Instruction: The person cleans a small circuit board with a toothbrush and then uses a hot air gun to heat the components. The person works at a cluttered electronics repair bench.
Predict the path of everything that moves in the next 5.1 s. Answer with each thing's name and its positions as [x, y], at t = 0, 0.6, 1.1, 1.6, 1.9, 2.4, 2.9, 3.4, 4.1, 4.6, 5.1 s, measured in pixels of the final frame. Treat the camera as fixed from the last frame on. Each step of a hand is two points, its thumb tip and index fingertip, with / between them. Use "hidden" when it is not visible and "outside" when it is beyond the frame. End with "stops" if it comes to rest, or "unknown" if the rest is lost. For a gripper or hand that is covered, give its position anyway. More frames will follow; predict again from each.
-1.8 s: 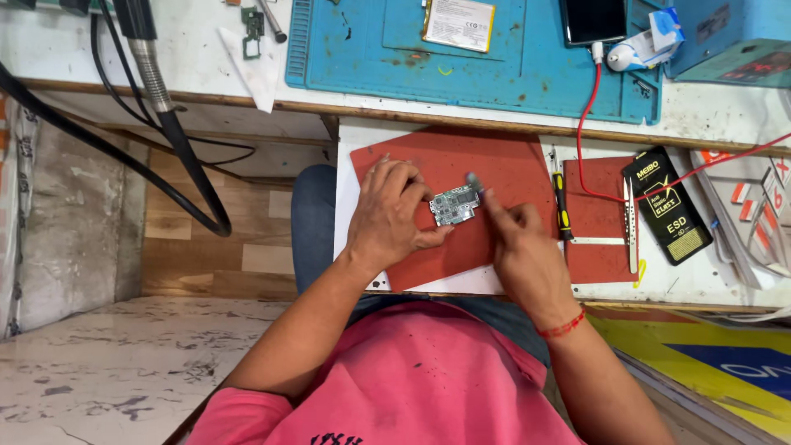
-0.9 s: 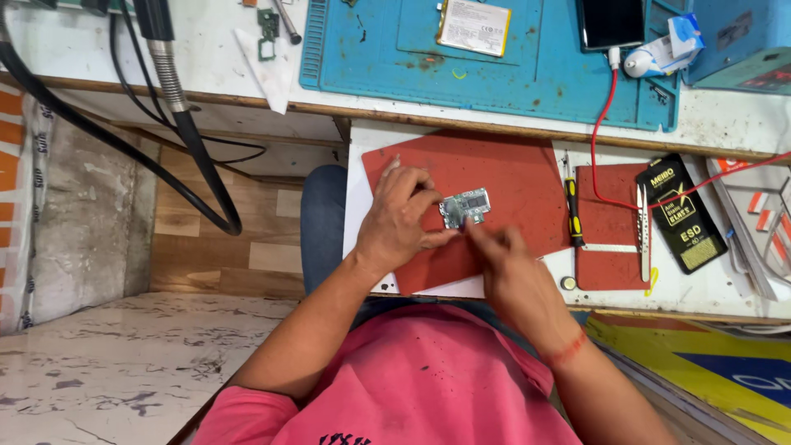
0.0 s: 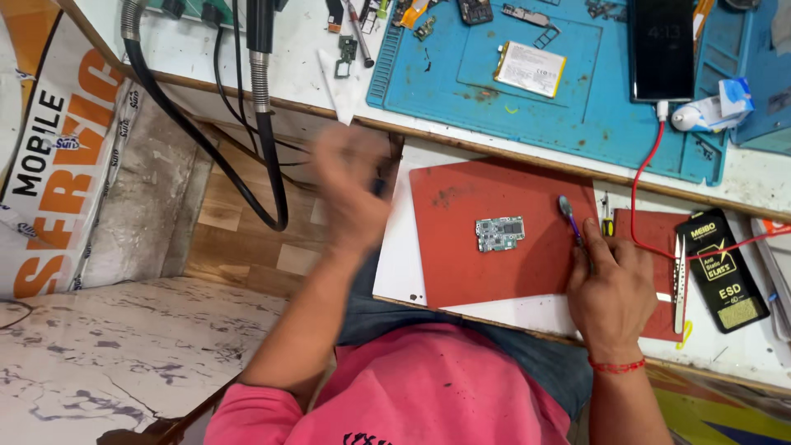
purple and teal toothbrush: [577, 232] [609, 242] [609, 226] stops
black hot air gun with hose: [260, 22] [303, 13] [525, 245] [415, 265] [419, 256] [423, 264] [424, 260] [425, 255] [426, 268] [420, 257] [412, 254]
left hand: [404, 168]/[382, 147] [306, 69]/[279, 34] [476, 340]/[442, 330] [438, 265]/[441, 248] [438, 250]/[439, 235] [447, 268]/[444, 248] [451, 261]/[444, 240] [450, 255]/[442, 236] [451, 265]/[446, 247] [446, 254]/[437, 236] [439, 244]/[428, 229]
right hand: [578, 248]/[584, 221] [570, 254]/[600, 219] [555, 258]/[568, 243] [549, 259]/[558, 230] [549, 259]/[547, 232] [545, 258]/[545, 227] [534, 252]/[531, 212] [530, 247]/[527, 213] [524, 234]/[516, 204] [525, 229]/[521, 201] [524, 236]/[516, 207]

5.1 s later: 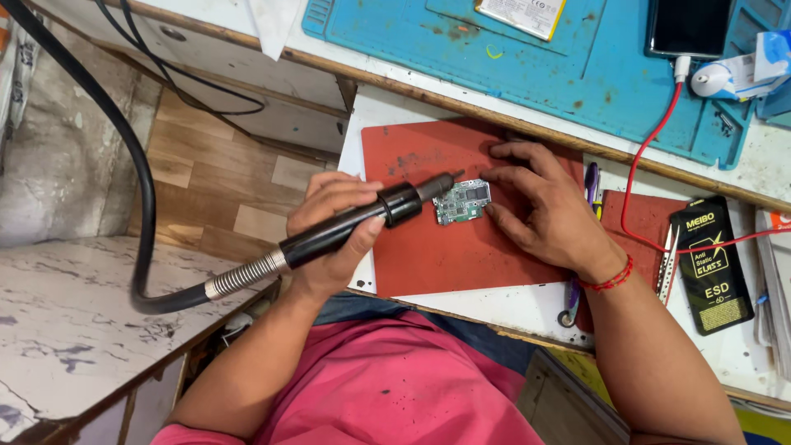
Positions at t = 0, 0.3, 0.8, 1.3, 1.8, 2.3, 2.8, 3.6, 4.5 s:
black hot air gun with hose: [351, 226] [357, 238] [365, 243] [363, 240] [353, 224] [353, 224] [361, 238] [349, 231] [347, 221]
left hand: [384, 217]/[373, 196] [388, 241]/[382, 215] [395, 251]/[389, 224] [393, 243]/[388, 218] [384, 221]/[377, 198] [383, 224]/[377, 202] [393, 244]/[388, 218] [381, 228]/[372, 206] [376, 217]/[366, 196]

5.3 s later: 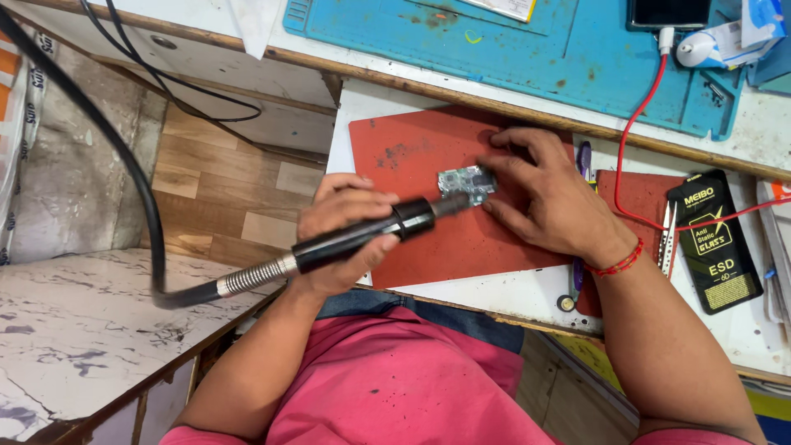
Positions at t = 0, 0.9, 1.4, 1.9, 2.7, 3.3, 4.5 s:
black hot air gun with hose: [363, 236] [360, 230] [368, 241] [353, 230] [356, 231] [349, 224] [341, 219]
left hand: [398, 240]/[389, 211] [394, 235]/[385, 206] [402, 243]/[391, 218] [380, 228]/[370, 203] [389, 231]/[380, 208] [384, 220]/[372, 200] [371, 210]/[358, 190]

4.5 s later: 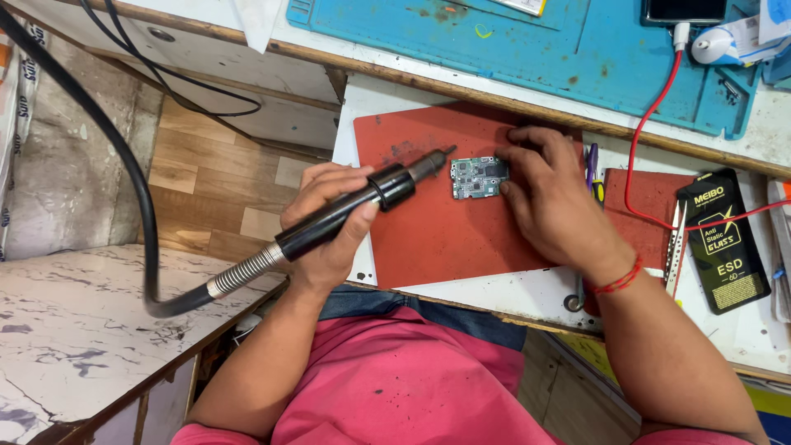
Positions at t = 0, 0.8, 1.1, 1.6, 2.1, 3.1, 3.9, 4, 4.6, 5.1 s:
black hot air gun with hose: [346, 214] [367, 232] [364, 220] [356, 211] [362, 215] [353, 230] [371, 239] [354, 227] [366, 235] [368, 237]
small green circuit board: [478, 177] [469, 181] [467, 187] [466, 184] [463, 186] [470, 180] [467, 183] stops
left hand: [377, 205]/[363, 185] [400, 235]/[390, 208] [397, 221]/[385, 194] [389, 210]/[377, 186] [393, 219]/[380, 188] [384, 230]/[375, 207] [402, 247]/[395, 219] [387, 219]/[376, 200] [396, 232]/[386, 207] [400, 235]/[390, 214]
right hand: [504, 187]/[500, 150] [499, 194]/[490, 155] [495, 195]/[490, 159] [497, 196]/[491, 160] [495, 195]/[488, 162] [502, 189]/[495, 154] [498, 192]/[490, 156] stops

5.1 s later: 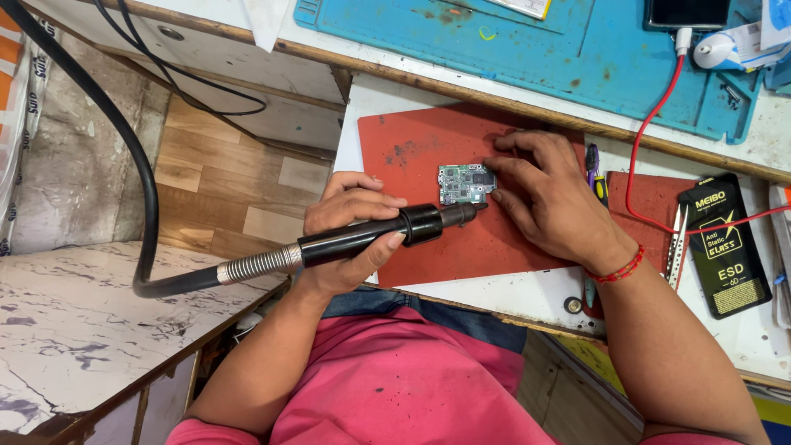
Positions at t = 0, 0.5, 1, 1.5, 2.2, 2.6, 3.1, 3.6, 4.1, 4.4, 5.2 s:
black hot air gun with hose: [371, 236] [366, 234] [369, 231] [368, 235] [365, 234] [358, 218] [365, 229] [369, 233] [369, 227] [367, 232] [360, 220]
left hand: [402, 235]/[393, 214] [399, 231]/[390, 211] [403, 235]/[392, 207] [399, 237]/[392, 212] [396, 236]/[389, 211] [388, 219]/[377, 196] [397, 234]/[390, 206] [402, 241]/[395, 209] [400, 232]/[390, 201] [396, 231]/[387, 205] [390, 216]/[379, 193]
right hand: [497, 195]/[489, 161] [497, 195]/[489, 161] [496, 196]/[489, 163] [496, 198]/[491, 164] [504, 198]/[493, 154] [499, 209]/[492, 159] [506, 210]/[498, 162] [509, 197]/[500, 158] stops

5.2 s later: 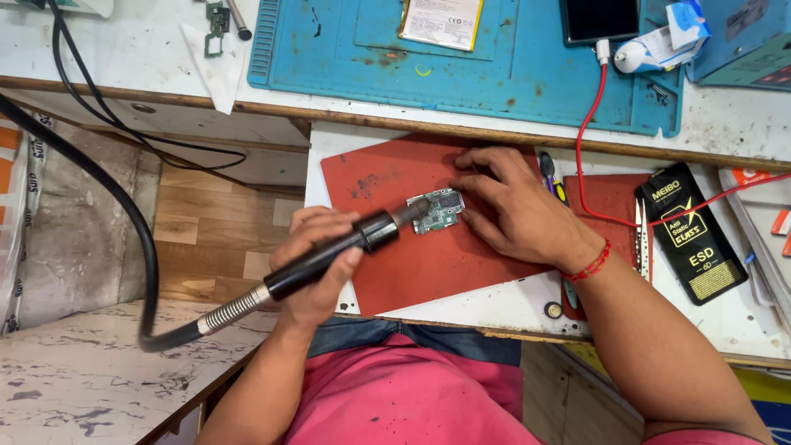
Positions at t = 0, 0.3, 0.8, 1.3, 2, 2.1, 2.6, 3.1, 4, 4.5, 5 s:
black hot air gun with hose: [331, 256] [329, 254] [329, 260] [332, 274] [336, 271] [332, 264] [319, 258] [314, 262] [306, 280] [321, 287] [321, 294]
left hand: [359, 248]/[347, 227] [360, 255]/[347, 229] [359, 257]/[346, 231] [363, 272]/[353, 248] [369, 275]/[356, 246] [364, 260]/[347, 234] [351, 249]/[337, 228] [343, 253]/[332, 234] [334, 270]/[321, 249] [353, 284]/[335, 258] [355, 287]/[337, 264]

